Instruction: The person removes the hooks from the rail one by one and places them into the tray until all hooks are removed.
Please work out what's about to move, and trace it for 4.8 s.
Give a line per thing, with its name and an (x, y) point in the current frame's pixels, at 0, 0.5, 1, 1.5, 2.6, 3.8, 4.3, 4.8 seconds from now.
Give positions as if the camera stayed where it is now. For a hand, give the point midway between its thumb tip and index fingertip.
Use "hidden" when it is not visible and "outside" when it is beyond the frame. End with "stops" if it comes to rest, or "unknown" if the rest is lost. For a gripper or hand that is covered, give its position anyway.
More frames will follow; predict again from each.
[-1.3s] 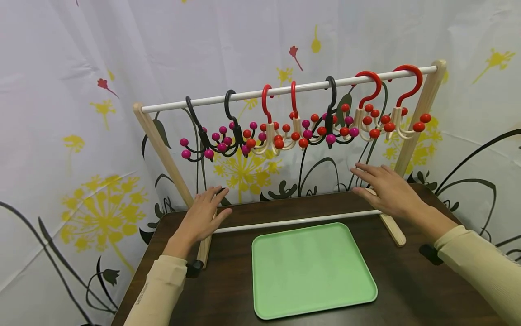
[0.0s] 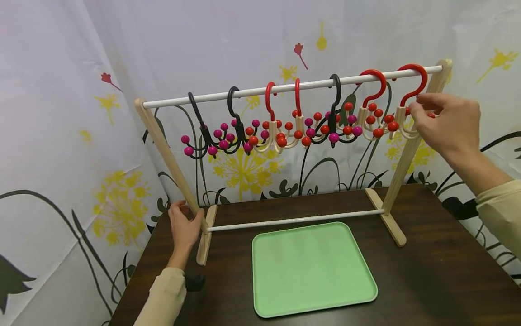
red and cream multi-prong hook: (401, 114) (401, 113) (400, 112) (405, 106) (427, 109) (353, 215) (342, 229) (340, 233)
right hand: (402, 100) (388, 108) (388, 109) (393, 100) (413, 109) (340, 216) (330, 227) (327, 231)

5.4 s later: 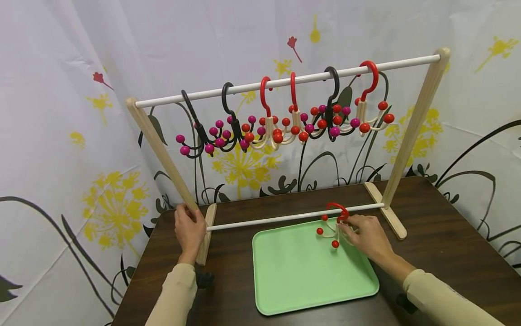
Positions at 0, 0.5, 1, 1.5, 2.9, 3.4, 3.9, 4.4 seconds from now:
red and cream multi-prong hook: (361, 109) (361, 109) (361, 109) (361, 109) (367, 101) (388, 97) (399, 108) (380, 181)
right hand: (329, 226) (355, 181) (368, 103) (353, 104) (355, 98) (375, 91) (385, 106) (367, 177)

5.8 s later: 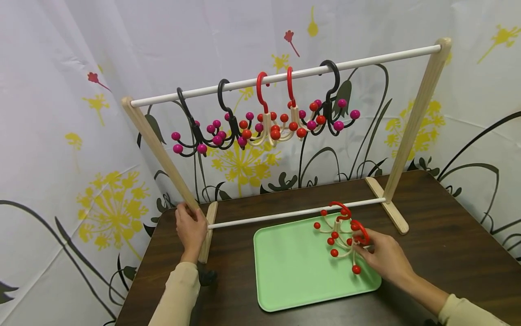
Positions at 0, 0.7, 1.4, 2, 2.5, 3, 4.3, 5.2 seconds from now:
black hook with magenta balls: (327, 106) (327, 106) (327, 106) (328, 106) (327, 106) (329, 106) (354, 98) (345, 210)
right hand: (340, 242) (344, 241) (357, 135) (322, 103) (316, 109) (318, 112) (342, 104) (331, 210)

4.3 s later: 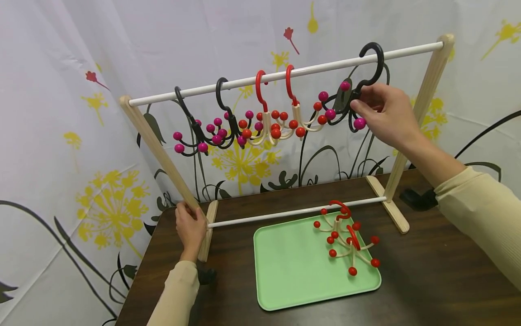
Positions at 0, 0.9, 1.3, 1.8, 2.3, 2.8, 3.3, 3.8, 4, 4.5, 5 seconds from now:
black hook with magenta balls: (353, 97) (343, 209) (324, 259) (327, 264) (330, 267) (332, 267) (330, 267) stops
right hand: (342, 102) (330, 208) (309, 256) (312, 264) (315, 266) (319, 266) (325, 264) (323, 188) (312, 132) (283, 103) (287, 103)

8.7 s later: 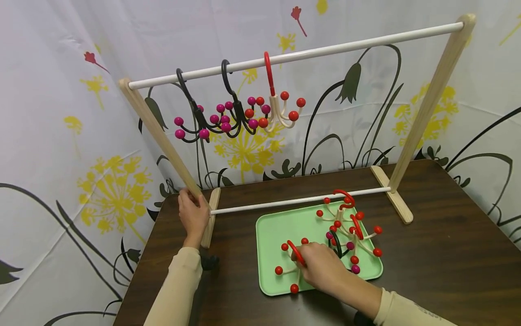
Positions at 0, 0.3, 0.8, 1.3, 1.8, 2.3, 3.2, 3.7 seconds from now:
right hand: (286, 262) (287, 261) (289, 260) (294, 259) (293, 221) (276, 120) (262, 101) (271, 101)

